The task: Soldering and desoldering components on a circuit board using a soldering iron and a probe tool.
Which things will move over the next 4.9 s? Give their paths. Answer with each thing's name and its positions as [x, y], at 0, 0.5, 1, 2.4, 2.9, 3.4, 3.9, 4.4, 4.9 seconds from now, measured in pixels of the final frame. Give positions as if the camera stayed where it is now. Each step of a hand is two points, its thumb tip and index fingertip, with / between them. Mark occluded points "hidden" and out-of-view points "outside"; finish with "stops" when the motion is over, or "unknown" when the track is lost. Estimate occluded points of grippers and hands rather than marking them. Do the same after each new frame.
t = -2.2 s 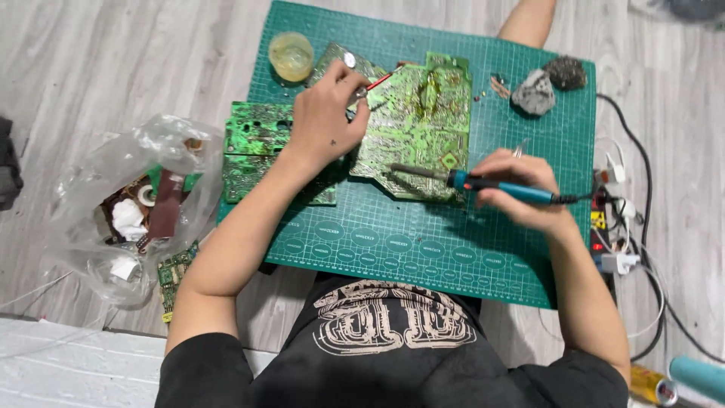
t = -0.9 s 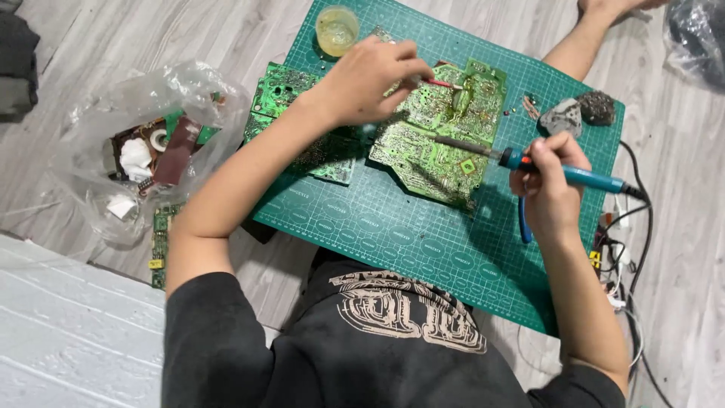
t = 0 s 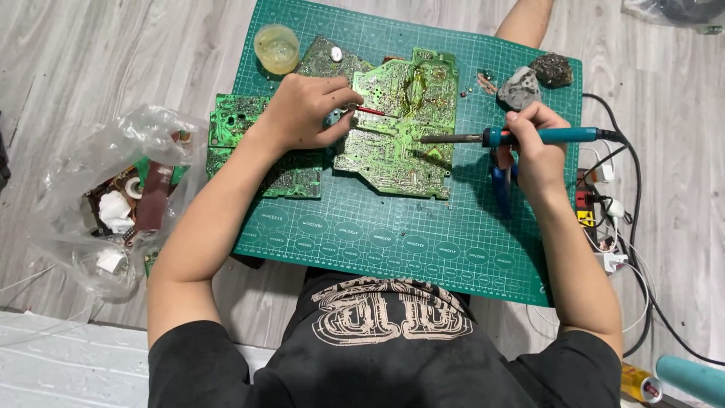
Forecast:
teal and black soldering iron: [505, 137] [497, 136] [495, 134] stops
right hand: [513, 115]/[517, 133] [493, 117]/[497, 135] stops

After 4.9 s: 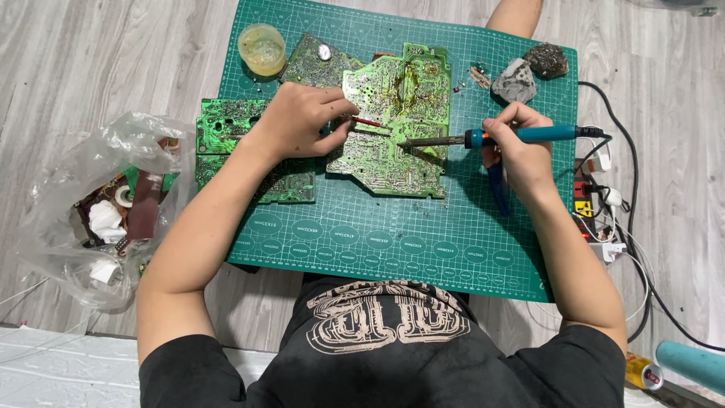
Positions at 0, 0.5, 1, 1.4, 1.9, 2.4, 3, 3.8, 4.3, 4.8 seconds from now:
teal and black soldering iron: [487, 137] [488, 138] [489, 139] [490, 139] [489, 140] [490, 139] [502, 132] [492, 151] stops
right hand: [485, 121]/[489, 134] [486, 121]/[490, 135] [487, 122]/[491, 134] [486, 122]/[490, 134] [486, 123]/[490, 136] [486, 121]/[492, 135] [530, 100]/[509, 124] [517, 129]/[495, 141] stops

